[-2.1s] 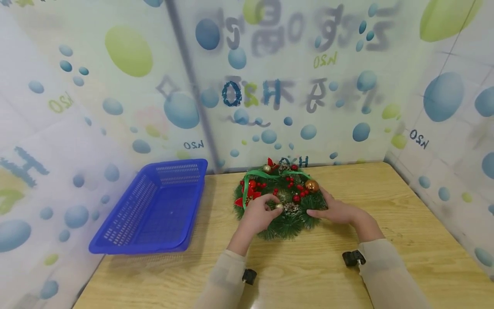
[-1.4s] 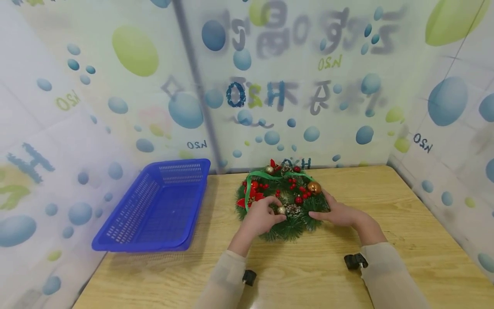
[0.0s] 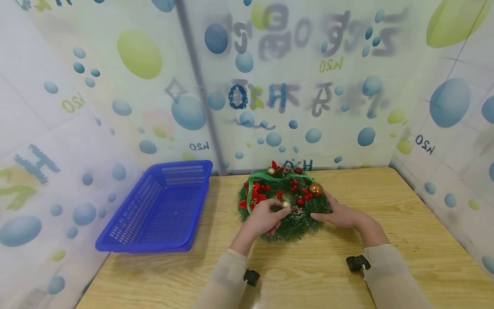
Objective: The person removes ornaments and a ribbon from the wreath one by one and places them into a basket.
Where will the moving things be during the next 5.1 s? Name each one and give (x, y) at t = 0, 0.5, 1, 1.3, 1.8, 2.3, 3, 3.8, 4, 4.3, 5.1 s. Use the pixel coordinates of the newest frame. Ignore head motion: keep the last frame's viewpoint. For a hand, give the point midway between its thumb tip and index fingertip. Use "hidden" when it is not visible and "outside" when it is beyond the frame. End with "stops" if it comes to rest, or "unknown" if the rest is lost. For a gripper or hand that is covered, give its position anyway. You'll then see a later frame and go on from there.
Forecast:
small pale gold ball ornament: (286, 204) (291, 205) (291, 206) (290, 206) (287, 201) (282, 192) (264, 172) (223, 160) (208, 163) (189, 167) (177, 184)
left hand: (285, 209) (280, 203) (291, 206) (290, 207) (286, 202) (280, 192) (263, 172) (221, 160) (206, 162) (185, 167) (174, 184)

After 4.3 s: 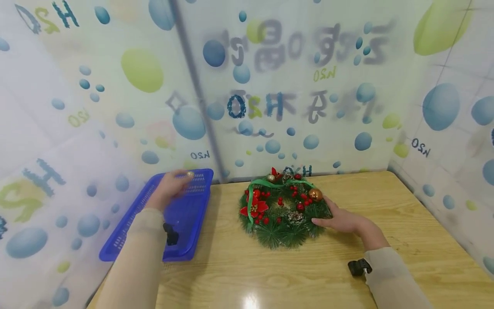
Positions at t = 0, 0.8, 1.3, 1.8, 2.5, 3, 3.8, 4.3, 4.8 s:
small pale gold ball ornament: (190, 175) (179, 192) (179, 192) (201, 194) stops
left hand: (187, 175) (176, 193) (176, 193) (184, 169) (236, 163) (246, 186) (254, 193) (250, 190) (254, 196)

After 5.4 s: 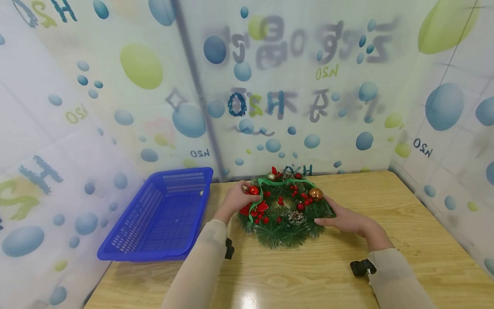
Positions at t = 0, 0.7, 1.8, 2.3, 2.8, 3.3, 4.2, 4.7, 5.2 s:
shiny red ball ornament: (253, 191) (251, 186) (236, 170) (229, 168) (216, 166) (195, 172) (179, 189) (176, 188) (174, 189)
left hand: (253, 192) (250, 188) (236, 171) (228, 169) (215, 167) (194, 171) (175, 190) (173, 190) (171, 190)

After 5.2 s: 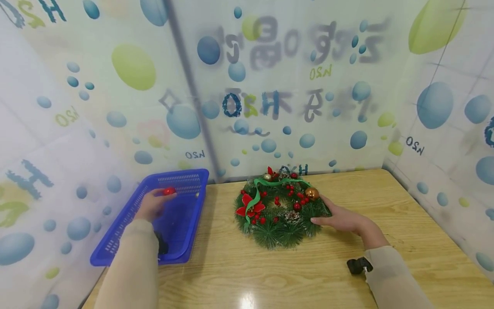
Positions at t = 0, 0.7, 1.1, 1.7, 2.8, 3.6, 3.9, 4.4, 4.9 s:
shiny red ball ornament: (169, 191) (183, 232) stops
left hand: (166, 193) (165, 183) (176, 162) (213, 150) (254, 147) (265, 169) (266, 174) stops

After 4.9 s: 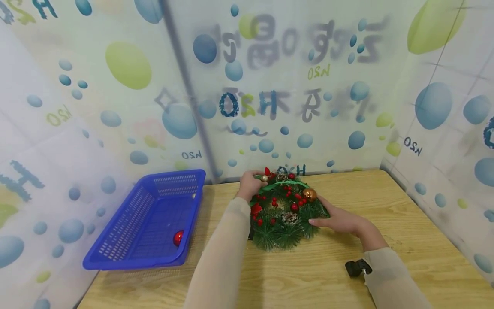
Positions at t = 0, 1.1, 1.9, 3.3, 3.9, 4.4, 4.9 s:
small pale gold ball ornament: (264, 179) (265, 166) (252, 157) (199, 158) (181, 161) (170, 171) (166, 177)
left hand: (263, 178) (264, 165) (250, 155) (197, 157) (179, 160) (167, 169) (162, 175)

